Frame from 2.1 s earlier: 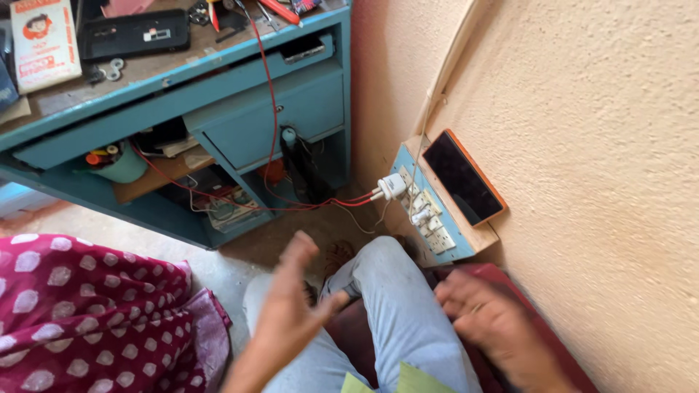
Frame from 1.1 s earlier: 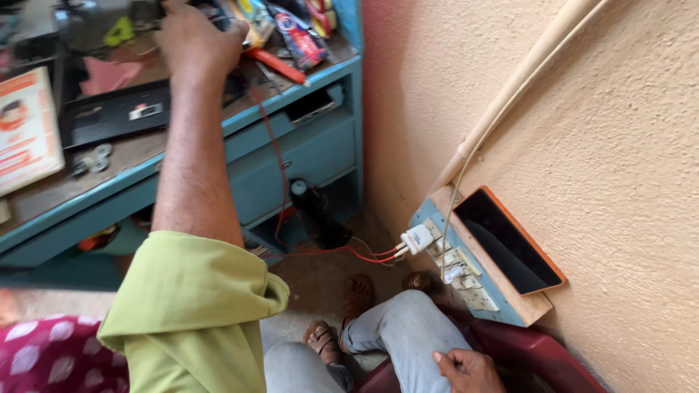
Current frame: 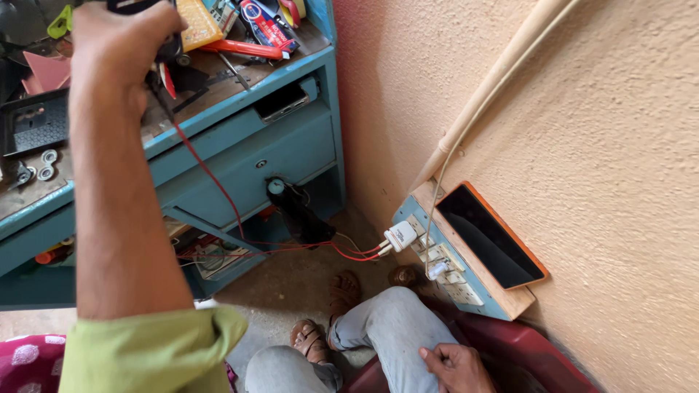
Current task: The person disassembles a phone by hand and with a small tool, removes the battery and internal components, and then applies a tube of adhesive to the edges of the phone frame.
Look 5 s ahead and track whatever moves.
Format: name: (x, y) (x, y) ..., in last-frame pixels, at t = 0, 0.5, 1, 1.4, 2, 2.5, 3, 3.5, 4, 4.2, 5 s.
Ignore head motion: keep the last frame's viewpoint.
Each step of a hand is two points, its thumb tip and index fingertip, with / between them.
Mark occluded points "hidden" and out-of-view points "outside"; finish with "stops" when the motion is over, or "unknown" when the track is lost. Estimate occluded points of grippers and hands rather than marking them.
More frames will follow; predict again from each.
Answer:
black smartphone: (153, 22) (256, 179) (420, 376) outside (424, 377) (436, 374) (434, 380) (431, 382) (433, 382) (425, 372) (348, 383)
red charging cable: (239, 227) (295, 279) (263, 279) (237, 276) (246, 277) (244, 285) (242, 280) (238, 284) (234, 289) (246, 289) (239, 271)
left hand: (178, 20)/(159, 12) (292, 240)/(241, 173) outside/(370, 335) (374, 381)/(388, 347) (376, 351)/(415, 337) (393, 348)/(421, 327) (382, 341)/(433, 316) (373, 335)/(422, 311) (378, 337)/(436, 320) (376, 333)/(438, 324) (309, 371)/(352, 339)
right hand: (423, 352)/(433, 373) (429, 361)/(428, 369) (444, 386)/(418, 356) (437, 387)/(416, 371) (447, 385)/(425, 366) (456, 373)/(436, 350) (454, 385)/(448, 334) (465, 387)/(455, 344) outside outside/(435, 383) outside/(592, 387)

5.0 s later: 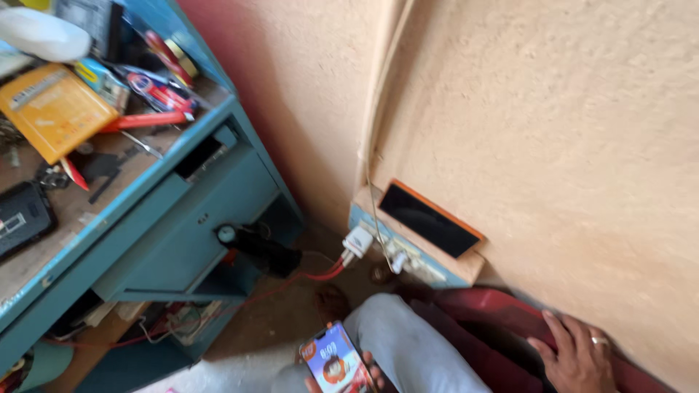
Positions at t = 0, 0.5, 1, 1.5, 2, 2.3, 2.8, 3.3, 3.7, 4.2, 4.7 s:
black smartphone: (341, 369) (334, 348) (387, 342) (385, 317) (384, 315) (384, 316) (349, 306) (352, 296) (335, 326) (340, 333) (361, 338)
white and yellow phone battery: hidden hidden hidden hidden hidden hidden hidden hidden (340, 340) (342, 343) (363, 350)
red charging cable: (224, 306) (206, 326) (219, 336) (220, 325) (216, 324) (220, 324) (227, 329) (223, 320) (226, 313) (221, 322) (221, 322)
left hand: (306, 374)/(340, 333) (289, 348)/(334, 313) (344, 334)/(395, 311) (345, 308)/(396, 290) (346, 307)/(390, 288) (345, 310)/(387, 290) (383, 307)/(323, 283) (381, 290)/(313, 278) (314, 331)/(348, 275) (302, 320)/(360, 285) (327, 325)/(382, 316)
right hand: (534, 337)/(550, 313) (503, 323)/(518, 302) (453, 358)/(432, 349) (431, 343)/(411, 334) (425, 332)/(406, 327) (422, 335)/(402, 327) (391, 356)/(391, 333) (388, 360)/(394, 357) (373, 294)/(369, 298) (393, 298)/(385, 285) (377, 319)/(376, 306)

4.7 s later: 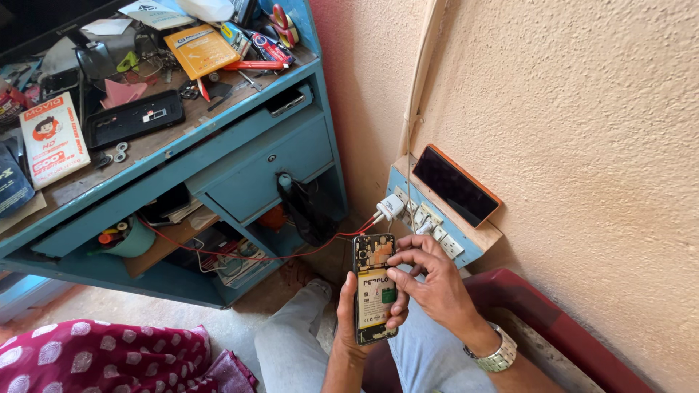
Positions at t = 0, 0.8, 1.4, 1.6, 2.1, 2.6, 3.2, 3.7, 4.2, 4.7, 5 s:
black smartphone: (375, 288) (370, 282) (358, 278) (365, 281) (370, 282) (373, 288) (332, 306) (323, 311) (331, 310) (336, 310) (310, 299)
white and yellow phone battery: (375, 298) (373, 291) (361, 286) (368, 288) (373, 289) (377, 297) (335, 315) (327, 320) (335, 322) (338, 319) (314, 305)
left hand: (347, 270)/(397, 273) (343, 264)/(382, 248) (331, 257)/(380, 254) (340, 259)/(387, 266) (349, 263)/(390, 273) (349, 271)/(384, 265) (313, 281)/(348, 273) (306, 293)/(332, 279) (314, 299)/(342, 281) (321, 296)/(347, 278) (294, 283)/(322, 263)
right hand: (392, 274)/(393, 264) (403, 286)/(406, 273) (388, 319)/(375, 292) (390, 319)/(377, 293) (392, 316)/(378, 292) (405, 304)/(401, 286) (416, 361)/(412, 349) (413, 320)/(406, 310) (383, 370)/(369, 363) (397, 330)/(389, 322) (350, 236)/(347, 228)

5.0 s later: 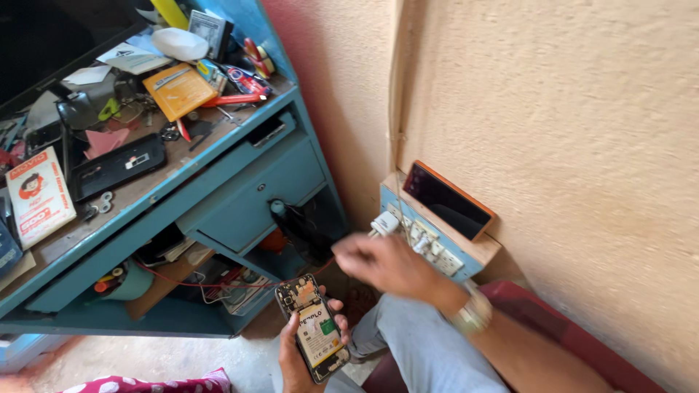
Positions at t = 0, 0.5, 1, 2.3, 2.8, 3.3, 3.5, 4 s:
black smartphone: (312, 329) (318, 321) (328, 318) (368, 279) (388, 282) (391, 285) (392, 287) (382, 282)
white and yellow phone battery: (318, 334) (323, 332) (333, 329) (370, 289) (390, 290) (395, 294) (397, 294) hidden
thin metal pry tool: (228, 116) (214, 121) (215, 75) (469, 318) (465, 331) (470, 384) (462, 391) (447, 352)
left hand: (295, 314)/(321, 289) (304, 312)/(328, 297) (317, 310)/(337, 295) (336, 260)/(382, 241) (358, 260)/(403, 243) (365, 264)/(405, 247) (366, 267)/(400, 252) (398, 280)/(368, 265)
right hand: (344, 263)/(341, 253) (225, 128)/(236, 129) (212, 87)/(227, 89) (442, 362)/(435, 359) (409, 331)/(409, 319) (427, 342)/(413, 331) (428, 351)/(416, 335) (406, 329)/(401, 301)

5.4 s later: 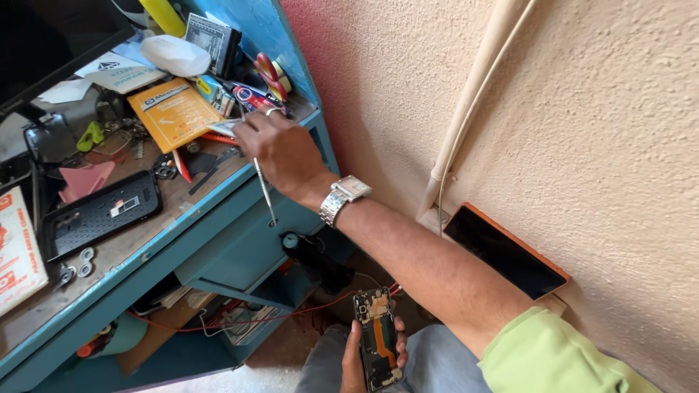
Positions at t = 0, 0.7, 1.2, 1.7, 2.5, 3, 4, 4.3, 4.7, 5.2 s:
black smartphone: (378, 340) (380, 339) (388, 340) (384, 353) (376, 334) (362, 342) (404, 362) (404, 361) (403, 365) (402, 367)
white and yellow phone battery: (226, 129) (230, 137) (241, 136) stops
thin metal pry tool: (262, 186) (227, 135) (200, 98) (225, 117) stops
left hand: (353, 318)/(390, 303) (358, 320)/(391, 304) (364, 322)/(393, 308) (361, 323)/(391, 312) (353, 325)/(389, 311) (336, 324)/(371, 308) (371, 362)/(409, 337) (377, 364)/(417, 337) (380, 372)/(409, 337) (373, 366)/(410, 341)
right hand: (237, 144)/(240, 132) (226, 124)/(241, 115) (211, 123)/(232, 131) (211, 160)/(228, 156) unknown

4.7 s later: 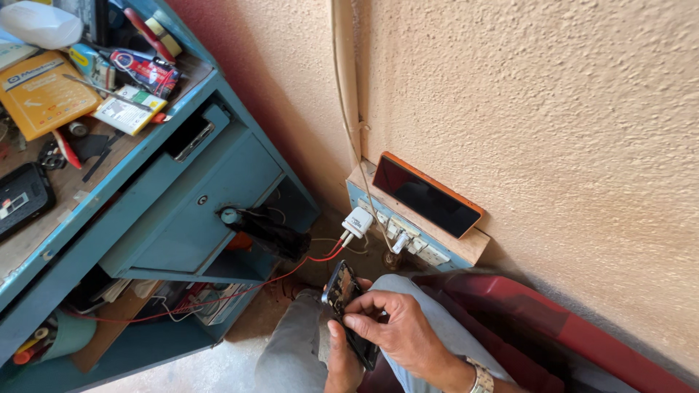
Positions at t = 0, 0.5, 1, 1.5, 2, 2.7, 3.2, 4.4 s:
black smartphone: (351, 314) (353, 316) (353, 331) (339, 354) (332, 368) (337, 367) (324, 359) (277, 365)
left hand: (329, 324)/(360, 287) (328, 320)/(364, 292) (318, 318)/(356, 300) (296, 342)/(341, 314) (291, 360)/(332, 325) (297, 356)/(339, 324) (288, 347)/(324, 321) (227, 378)/(275, 323)
right hand: (349, 320)/(346, 318) (349, 318)/(344, 315) (343, 337)/(343, 322) (327, 353)/(328, 340) (313, 368)/(312, 357) (319, 362)/(319, 353) (306, 359)/(304, 346) (315, 386)/(308, 348)

